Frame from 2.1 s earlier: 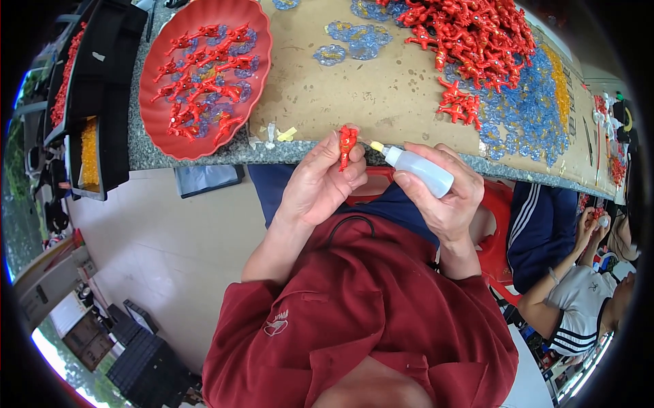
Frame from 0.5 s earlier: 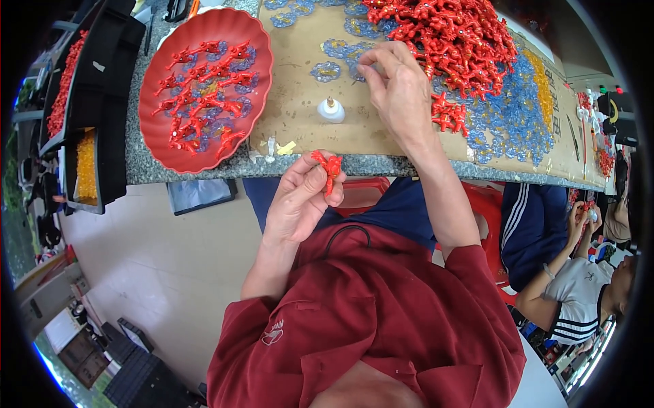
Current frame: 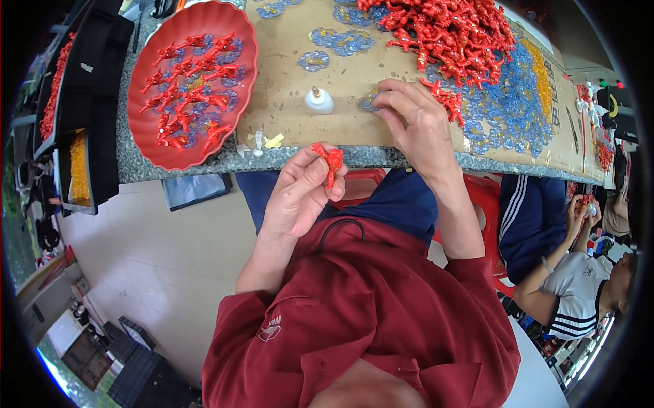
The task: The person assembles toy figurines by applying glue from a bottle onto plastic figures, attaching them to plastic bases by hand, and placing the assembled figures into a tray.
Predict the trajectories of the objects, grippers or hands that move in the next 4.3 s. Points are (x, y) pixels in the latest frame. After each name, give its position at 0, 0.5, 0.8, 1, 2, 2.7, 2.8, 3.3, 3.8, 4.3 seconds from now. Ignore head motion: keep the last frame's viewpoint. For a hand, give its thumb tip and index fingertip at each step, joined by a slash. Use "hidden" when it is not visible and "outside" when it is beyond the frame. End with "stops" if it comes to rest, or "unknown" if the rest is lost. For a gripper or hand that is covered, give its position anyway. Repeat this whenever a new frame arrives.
red plastic figure: (332, 161) (337, 160) (353, 164) (359, 167) (363, 177) (353, 189) (353, 190) (348, 187) (273, 136) hidden
clear blue plastic base: (371, 102) (372, 112) (376, 153) (380, 161) (380, 189) (370, 204) (370, 203) (366, 198) (295, 147) hidden
left hand: (318, 163)/(330, 150) (324, 161)/(338, 149) (339, 162)/(355, 150) (345, 165)/(363, 155) (356, 177)/(359, 166) (353, 194)/(350, 187) (353, 193)/(350, 186) (349, 188)/(353, 183) (267, 144)/(268, 124) (184, 27)/(184, 17)
right hand: (381, 111)/(383, 96) (379, 124)/(377, 101) (383, 170)/(379, 140) (380, 179)/(379, 143) (381, 190)/(386, 176) (365, 210)/(376, 191) (365, 210)/(377, 192) (362, 206)/(373, 189) (361, 186)/(371, 154) (366, 142)/(371, 117)

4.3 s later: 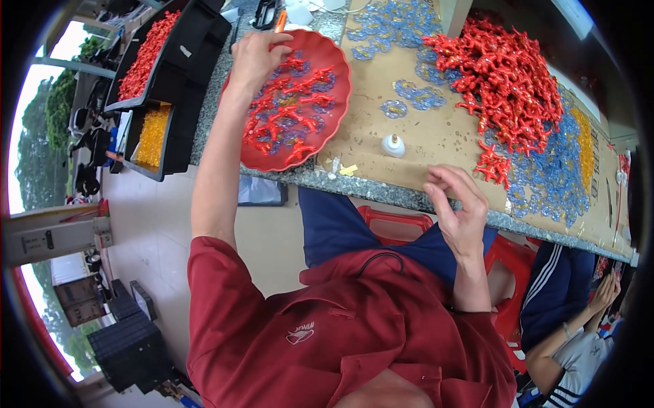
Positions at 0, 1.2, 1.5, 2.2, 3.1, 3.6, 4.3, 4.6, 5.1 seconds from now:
white glue bottle with yellow nozzle: (393, 145) (494, 168) (467, 179) (458, 213) (462, 221) (463, 220) (384, 142) stops
red plastic figure: hidden (438, 135) (432, 191) (395, 186) (404, 190) (405, 192) (373, 195) (378, 197) (418, 202)
clear blue plastic base: (393, 108) (393, 108) (393, 108) (393, 108) (393, 108) (393, 108) (393, 108) (394, 107) (440, 196)
left hand: (284, 45)/(285, 36) (444, 148)/(442, 127) (422, 196)/(437, 194) (381, 177)/(403, 169) (390, 181)/(416, 172) (392, 183)/(418, 173) (360, 189)/(383, 176) (366, 190)/(390, 181) (407, 191)/(429, 191)
right hand: (424, 187)/(433, 166) (477, 168)/(490, 149) (452, 177)/(450, 162) (441, 216)/(456, 191) (441, 224)/(456, 199) (441, 225)/(455, 198) (393, 147)/(392, 122) (407, 113)/(405, 94) (438, 209)/(440, 181)

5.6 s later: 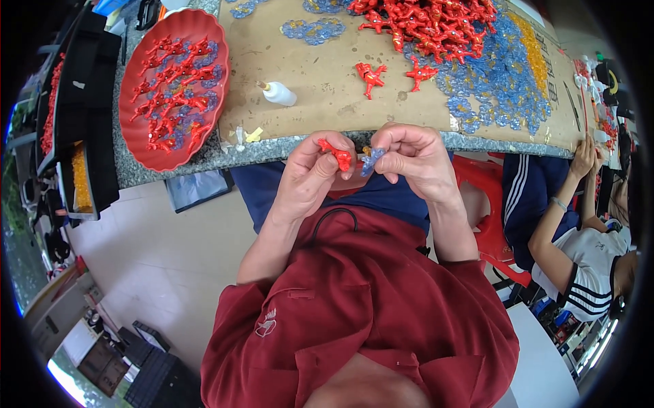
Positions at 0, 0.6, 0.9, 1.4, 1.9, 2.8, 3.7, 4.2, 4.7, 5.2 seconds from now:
white glue bottle with yellow nozzle: (279, 94) (279, 94) (279, 94) (279, 94) (279, 94) (279, 94) (279, 94) (290, 93) (432, 105) (379, 100)
red plastic figure: (339, 157) (349, 160) (350, 162) (341, 176) (334, 176) (339, 181) (134, 76) hidden hidden hidden
clear blue plastic base: (372, 160) (370, 173) (368, 171) (359, 190) (353, 193) (357, 192) hidden hidden hidden hidden
red plastic figure: (370, 76) (370, 76) (370, 76) (370, 76) (370, 76) (370, 76) (370, 76) (370, 76) (366, 72) (346, 123)
left hand: (331, 155)/(345, 143) (344, 161)/(349, 152) (343, 163)/(347, 153) (337, 184)/(342, 167) (332, 179)/(337, 183) (327, 175)/(343, 177) (134, 69)/(126, 67) (214, 108)/(211, 92) (357, 82)/(369, 63) (335, 131)/(333, 107)
right hand: (376, 163)/(375, 150) (374, 174)/(376, 163) (372, 173)/(373, 159) (360, 191)/(367, 173) (354, 196)/(363, 180) (354, 188)/(362, 176) (343, 129)/(340, 112) (300, 109)/(301, 82) (415, 109)/(427, 88) (362, 114)/(374, 83)

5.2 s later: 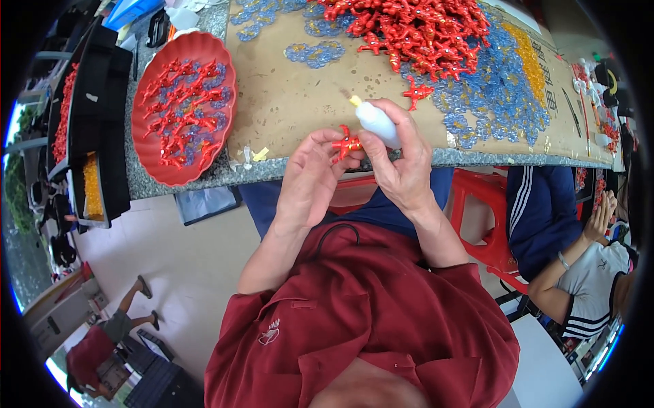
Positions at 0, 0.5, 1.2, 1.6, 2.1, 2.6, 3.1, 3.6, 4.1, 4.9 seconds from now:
white glue bottle with yellow nozzle: (377, 122) (389, 167) (381, 171) (393, 150) (280, 87) (268, 104) stops
red plastic figure: (346, 145) (312, 153) (317, 155) (316, 154) (282, 178) (257, 197) (272, 192) (271, 191) (292, 194) (352, 175)
clear blue plastic base: (297, 52) (297, 52) (297, 52) (297, 52) hidden hidden hidden hidden (368, 105) (360, 158)
left hand: (337, 152)/(335, 129) (297, 150)/(316, 127) (301, 155)/(319, 128) (300, 157)/(313, 127) (282, 181)/(286, 171) (257, 200)/(258, 190) (266, 196)/(270, 180) (268, 195)/(271, 180) (288, 200)/(294, 186) (338, 176)/(352, 160)
right hand: (362, 135)/(373, 105) (370, 176)/(385, 145) (365, 180)/(375, 151) (372, 162)/(381, 129) (295, 81)/(298, 65) (293, 55)/(299, 39) (331, 44)/(333, 22) (344, 56)/(344, 35) (375, 98)/(373, 83) (375, 163)/(367, 141)

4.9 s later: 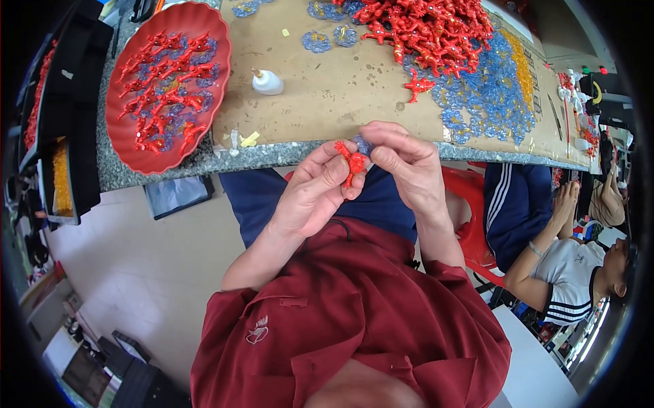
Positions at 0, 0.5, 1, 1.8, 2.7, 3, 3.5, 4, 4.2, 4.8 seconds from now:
white glue bottle with yellow nozzle: (268, 83) (268, 83) (268, 83) (268, 83) (268, 83) (268, 83) (268, 83) (268, 83) (268, 83) (333, 97)
red plastic figure: (354, 162) (359, 174) (360, 179) (359, 186) (356, 201) (361, 198) (365, 198) (154, 25) (171, 35) hidden
clear blue plastic base: (363, 145) (384, 179) (381, 186) (377, 200) (371, 219) (379, 212) (383, 207) (175, 19) (194, 30) hidden
left hand: (338, 163)/(353, 147) (352, 181)/(352, 165) (350, 183)/(351, 174) (359, 193)/(356, 179) (354, 200)/(353, 199) (358, 198)/(363, 197) (355, 196)/(365, 190) (162, 21)/(157, 13) (191, 24)/(179, 15) (284, 72)/(285, 53)
right hand: (376, 151)/(369, 128) (386, 180)/(382, 159) (384, 188)/(380, 171) (369, 204)/(380, 188) (365, 216)/(376, 203) (370, 211)/(380, 197) (373, 208)/(381, 187) (367, 140)/(369, 124) (367, 134)/(367, 122) (328, 110)/(338, 79)

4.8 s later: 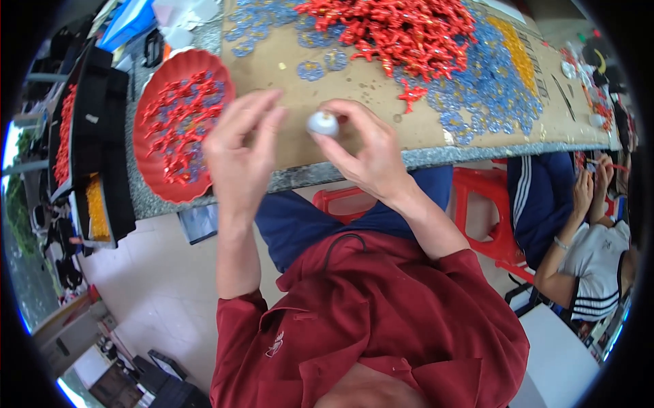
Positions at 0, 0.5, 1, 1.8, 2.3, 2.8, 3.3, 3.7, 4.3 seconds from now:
white glue bottle with yellow nozzle: (324, 123) (454, 143) (391, 145) (391, 185) (392, 186) (400, 174) (406, 162) (313, 114) (307, 121)
red plastic figure: (412, 95) (402, 96) (356, 159) (326, 171) (327, 171) (326, 171) (324, 171) (316, 176) (313, 185)
clear blue plastic base: (311, 70) (311, 70) (311, 70) (311, 70) (311, 70) (311, 70) (311, 70) (311, 70) (322, 79)
left hand: (278, 108)/(276, 91) (405, 105)/(392, 78) (345, 161)/(342, 137) (310, 173)/(331, 154) (313, 174)/(335, 156) (312, 175)/(334, 157) (311, 173)/(333, 155) (303, 183)/(322, 157) (301, 187)/(317, 166)
right hand: (325, 135)/(329, 106) (439, 147)/(453, 126) (364, 160)/(379, 127) (374, 196)/(384, 166) (376, 196)/(383, 168) unknown

